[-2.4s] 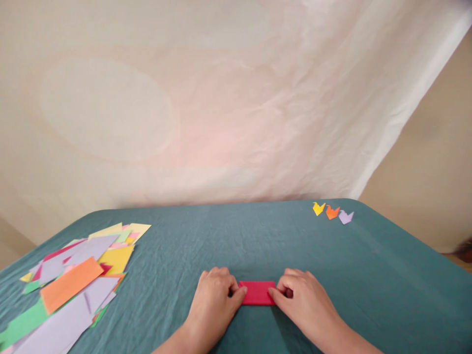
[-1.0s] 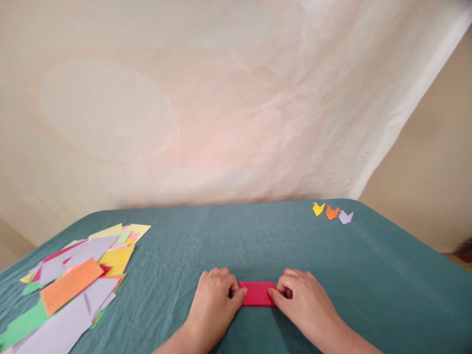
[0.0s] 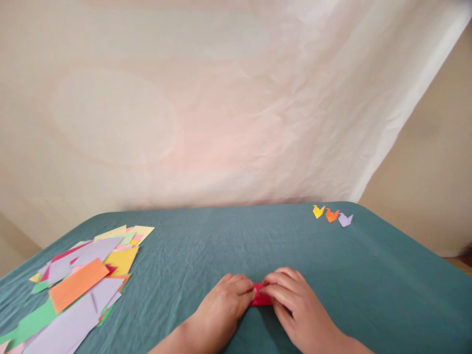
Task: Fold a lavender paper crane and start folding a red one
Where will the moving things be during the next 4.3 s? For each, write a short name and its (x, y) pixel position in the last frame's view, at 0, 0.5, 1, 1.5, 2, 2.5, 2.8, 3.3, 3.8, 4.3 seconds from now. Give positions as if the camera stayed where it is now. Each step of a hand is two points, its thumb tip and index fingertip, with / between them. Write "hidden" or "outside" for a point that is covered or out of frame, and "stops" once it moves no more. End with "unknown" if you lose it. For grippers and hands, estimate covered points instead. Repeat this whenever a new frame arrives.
red origami paper: (259, 294) (261, 297) (262, 297) (261, 298) (261, 300) (260, 299) (262, 308) (258, 313) (258, 316) (257, 311)
left hand: (253, 303)/(263, 306) (250, 309)/(265, 310) (244, 319)/(270, 312) (225, 318)/(253, 313) (222, 321)/(250, 319) (236, 305)/(248, 275) (237, 307)/(253, 276) (245, 317)/(251, 322) (247, 317)/(253, 323) (244, 325)/(248, 334)
right hand: (273, 296)/(261, 299) (269, 323)/(257, 312) (283, 315)/(271, 321) (292, 312)/(280, 321) (295, 314)/(283, 325) (290, 299)/(276, 283) (288, 315)/(271, 285) outside/(258, 328) (276, 327)/(263, 323) (273, 329)/(267, 326)

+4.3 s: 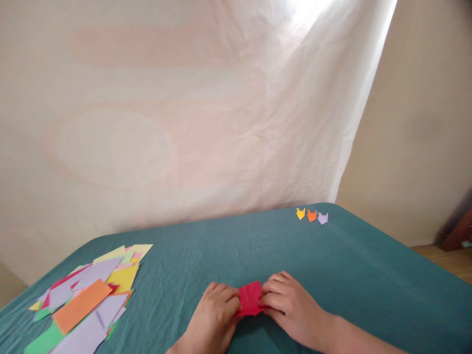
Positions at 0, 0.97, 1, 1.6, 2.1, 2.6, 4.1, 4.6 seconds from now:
left hand: (239, 311)/(243, 318) (234, 298)/(232, 310) stops
right hand: (263, 311)/(258, 310) (261, 289)/(267, 301) (261, 289)/(267, 301) (260, 287)/(268, 298) stops

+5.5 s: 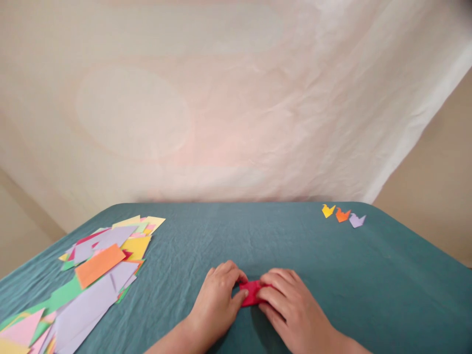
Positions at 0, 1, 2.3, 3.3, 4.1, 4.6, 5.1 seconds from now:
red origami paper: (252, 293) (253, 292) (260, 290) (256, 291) (256, 291) (255, 293) (261, 262)
left hand: (243, 291)/(247, 287) (243, 284)/(248, 285) (250, 311)/(270, 309) unknown
right hand: (263, 301)/(258, 302) (261, 302)/(256, 301) (283, 312)/(277, 313) (309, 272)/(296, 282) (295, 285)/(282, 279) (270, 322)/(261, 281) (270, 266)/(272, 267)

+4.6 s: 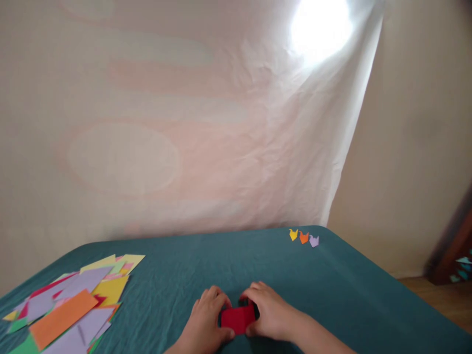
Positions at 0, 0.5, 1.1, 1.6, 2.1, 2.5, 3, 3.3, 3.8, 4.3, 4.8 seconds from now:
red origami paper: (237, 319) (242, 286) (233, 298) (237, 307) (237, 299) (236, 290) (237, 286) stops
left hand: (226, 332)/(230, 313) (229, 297)/(227, 291) (228, 287)/(221, 274) (232, 299)/(225, 270) (227, 304)/(233, 296) (231, 302)/(231, 295) (233, 291)/(225, 297) (236, 293)/(227, 292) (237, 296)/(237, 293) (236, 295)/(228, 300) (236, 295)/(229, 281)
right hand: (250, 341)/(242, 304) (248, 286)/(250, 289) (237, 307)/(239, 302) (241, 301)/(239, 296) (249, 292)/(246, 297) (243, 295)/(241, 295) (245, 288)/(243, 294) (241, 293)/(240, 288) (240, 297)/(238, 291) (240, 297)/(239, 292) (242, 293)/(246, 275)

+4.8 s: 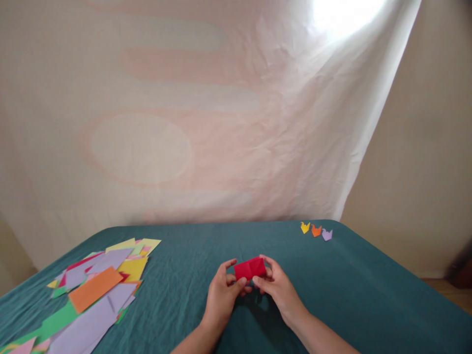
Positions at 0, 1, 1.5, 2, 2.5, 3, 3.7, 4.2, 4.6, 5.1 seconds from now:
red origami paper: (250, 269) (253, 284) (255, 287) (249, 277) (250, 270) (248, 266) (247, 269) stops
left hand: (249, 278)/(241, 266) (243, 285)/(239, 291) (242, 296)/(256, 283) (239, 281)/(244, 282) (245, 277)/(239, 281) (243, 273)/(236, 279) (243, 275)/(240, 279) (249, 282)/(246, 283) (251, 280)/(249, 283) (250, 276)/(247, 287)
right hand: (255, 277)/(257, 261) (264, 269)/(258, 271) (258, 279)/(260, 281) (259, 284)/(252, 275) (258, 274)/(256, 277) (258, 272)/(257, 272) (258, 274)/(258, 278) (255, 277)/(257, 282) (253, 278)/(254, 283) (253, 277)/(256, 287)

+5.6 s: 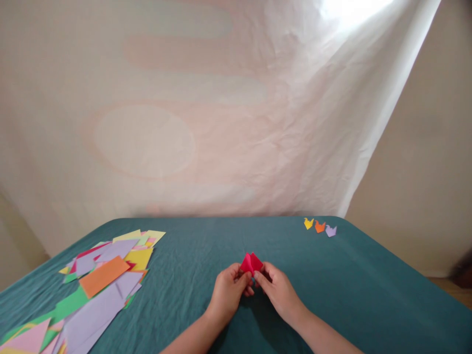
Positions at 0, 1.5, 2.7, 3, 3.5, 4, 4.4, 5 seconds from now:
red origami paper: (251, 265) (253, 279) (255, 281) (255, 281) (253, 282) (252, 272) stops
left hand: (254, 272)/(251, 279) (256, 277)/(262, 284) (256, 278)/(258, 281) (255, 278)/(256, 285) (256, 285)/(255, 289) (254, 273)/(253, 274) (253, 272)/(252, 274) (255, 278)/(253, 277)

